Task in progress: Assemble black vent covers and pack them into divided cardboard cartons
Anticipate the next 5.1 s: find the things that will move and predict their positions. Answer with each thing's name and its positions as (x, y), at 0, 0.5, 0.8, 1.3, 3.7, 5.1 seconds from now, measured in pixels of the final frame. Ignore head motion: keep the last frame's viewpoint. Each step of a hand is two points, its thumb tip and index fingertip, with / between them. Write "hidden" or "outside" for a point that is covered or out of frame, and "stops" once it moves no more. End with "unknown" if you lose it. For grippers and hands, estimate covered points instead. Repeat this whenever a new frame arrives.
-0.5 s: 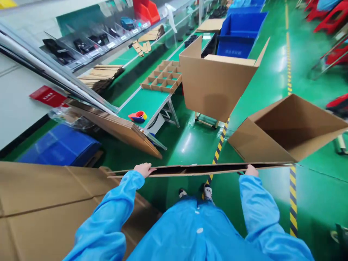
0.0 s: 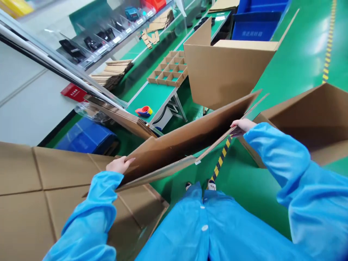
brown cardboard carton: (182, 145) (186, 158) (191, 163) (194, 160) (214, 155) (194, 155)
left hand: (134, 158)/(127, 162) (142, 161)/(139, 158) (157, 163)/(153, 152) (186, 158)/(180, 151) (183, 175)/(172, 178) (200, 154)/(193, 150)
right hand: (233, 123)/(234, 128) (225, 135)/(225, 131) (216, 141)/(216, 130) (196, 157)/(197, 148) (224, 145)/(217, 138) unknown

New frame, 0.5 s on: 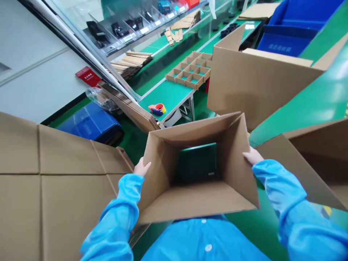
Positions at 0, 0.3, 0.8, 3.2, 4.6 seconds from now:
brown cardboard carton: (197, 168) (200, 174) (201, 169) (224, 169) (202, 164)
left hand: (148, 162)/(145, 158) (163, 166)/(160, 154) (192, 166)/(187, 157) (186, 183)/(175, 185) (209, 165)/(201, 159)
right hand: (244, 151)/(244, 147) (232, 156)/(233, 144) (203, 166)/(206, 157) (236, 159)/(229, 150) unknown

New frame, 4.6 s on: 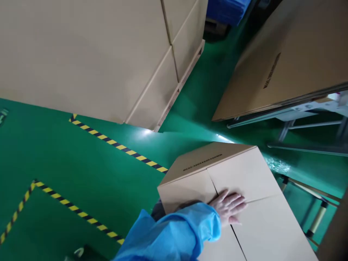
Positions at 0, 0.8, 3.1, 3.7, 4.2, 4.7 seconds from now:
brown cardboard carton: (234, 203) (241, 230) (233, 231) (207, 194) (219, 199) (219, 194)
red and blue tape dispenser: hidden (219, 189) outside outside outside (218, 229)
left hand: (240, 223)/(246, 205) (207, 210)/(209, 205) (210, 155)/(208, 144) (214, 142)/(208, 129) (229, 208)/(238, 196) (229, 209)/(236, 194)

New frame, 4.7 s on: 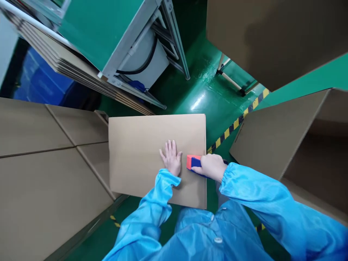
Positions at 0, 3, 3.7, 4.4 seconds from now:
brown cardboard carton: (158, 159) (162, 163) (161, 168) (158, 163)
red and blue tape dispenser: (197, 164) (200, 186) (197, 248) (205, 246)
left hand: (178, 152)/(171, 142) (203, 113)/(204, 103) (203, 119)/(202, 116) (176, 197)/(183, 188)
right hand: (191, 169)/(203, 166) (197, 187)/(196, 190) (195, 250)/(195, 247) (201, 252)/(201, 243)

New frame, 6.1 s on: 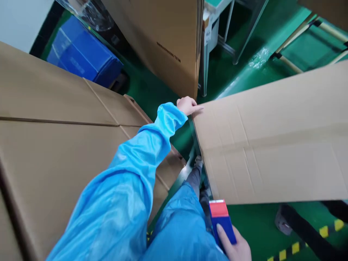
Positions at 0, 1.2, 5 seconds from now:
brown cardboard carton: (272, 141) (285, 140) (243, 153)
red and blue tape dispenser: hidden (230, 256) outside

